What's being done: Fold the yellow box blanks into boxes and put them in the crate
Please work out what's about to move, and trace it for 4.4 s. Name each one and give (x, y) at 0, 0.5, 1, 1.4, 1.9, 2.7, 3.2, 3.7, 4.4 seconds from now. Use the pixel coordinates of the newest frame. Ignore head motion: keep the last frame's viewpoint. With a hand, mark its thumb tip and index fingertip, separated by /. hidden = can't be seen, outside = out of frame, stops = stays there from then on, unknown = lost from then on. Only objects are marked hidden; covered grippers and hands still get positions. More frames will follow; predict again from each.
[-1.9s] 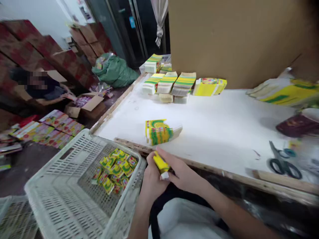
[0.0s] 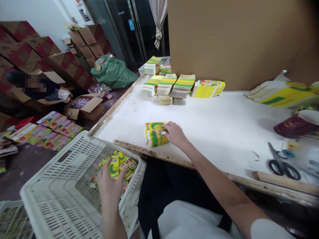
yellow and green box: (158, 128) (139, 164) (149, 159) (155, 160) (156, 162) (165, 167) (162, 170) (161, 163) (133, 163)
left hand: (126, 163)/(113, 157) (140, 160)/(146, 153) (142, 160)/(145, 150) (148, 164)/(150, 156) (149, 160)/(150, 159) (172, 174)/(162, 155) (169, 173)/(166, 162) (163, 171)/(159, 158) (137, 168)/(129, 159)
right hand: (166, 131)/(161, 125) (150, 181)/(148, 163) (156, 171)/(157, 163) (161, 166)/(165, 162) (159, 169)/(165, 168) (172, 164)/(175, 141) (166, 174)/(155, 156) (176, 164)/(163, 160) (162, 148)/(157, 134)

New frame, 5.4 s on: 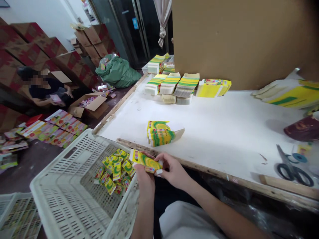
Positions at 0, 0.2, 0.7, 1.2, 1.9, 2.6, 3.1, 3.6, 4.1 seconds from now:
yellow and green box: (146, 161) (149, 167) (155, 162) (155, 159) (170, 168) (162, 165) (157, 163) (110, 166) (110, 166)
left hand: (135, 161)/(149, 155) (150, 160)/(146, 156) (150, 160)/(154, 159) (140, 158)/(140, 154) (172, 175)/(164, 156) (163, 171)/(160, 157) (157, 167)/(151, 153) (150, 163)/(145, 153) (162, 163)/(158, 152)
right hand: (157, 174)/(155, 162) (156, 177)/(155, 167) (160, 166)/(167, 164) (166, 163)/(164, 160) (166, 162)/(161, 149) (172, 167)/(160, 158) (166, 165)/(156, 149) (170, 132)/(163, 124) (169, 134)/(165, 128)

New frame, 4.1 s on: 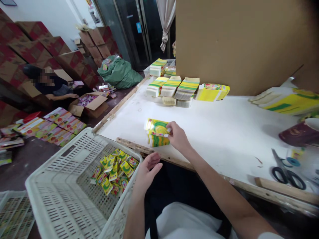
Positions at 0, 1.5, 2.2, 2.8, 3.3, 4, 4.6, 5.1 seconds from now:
yellow and green box: (158, 127) (157, 157) (171, 166) (167, 160) (164, 163) (120, 158) hidden hidden
yellow and green box: hidden hidden hidden hidden (160, 126) (161, 126) (142, 162) (156, 158)
left hand: (161, 162)/(158, 151) (142, 157)/(139, 151) (174, 175)/(165, 155) (165, 171)/(161, 156) (166, 171)/(162, 156) (145, 163)/(140, 155) (134, 157)/(144, 154) (154, 158)/(150, 151)
right hand: (168, 135)/(165, 128) (172, 160)/(167, 159) (166, 164)/(162, 150) (172, 161)/(169, 143) (170, 170)/(162, 166) (171, 132)/(165, 127) (153, 176)/(152, 163) (159, 166)/(158, 158)

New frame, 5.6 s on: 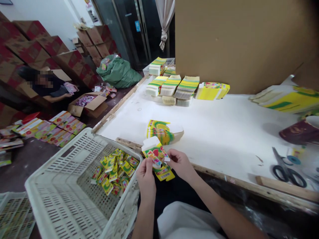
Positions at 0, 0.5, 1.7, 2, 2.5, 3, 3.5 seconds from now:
yellow and green box: (158, 159) (156, 169) (171, 169) (164, 168) (164, 170) (167, 173) (156, 165)
left hand: (151, 158)/(155, 160) (164, 177)/(150, 149) (170, 178)/(169, 160) (169, 178)/(163, 157) (166, 177)/(164, 157) (170, 182)/(166, 159) (153, 170)/(151, 154)
right hand: (162, 160)/(164, 162) (167, 166)/(162, 166) (167, 165)/(159, 155) (169, 174)/(158, 158) (174, 174)/(161, 174) (177, 178)/(164, 178) (163, 171)/(155, 155)

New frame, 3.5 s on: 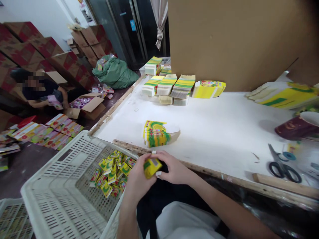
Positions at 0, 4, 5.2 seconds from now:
yellow and green box: hidden (158, 162) (99, 166)
left hand: (150, 172)/(147, 155) (163, 168)/(154, 154) (118, 164)/(101, 157)
right hand: (159, 172)/(151, 156) (165, 163)/(156, 152) (192, 166)/(185, 167)

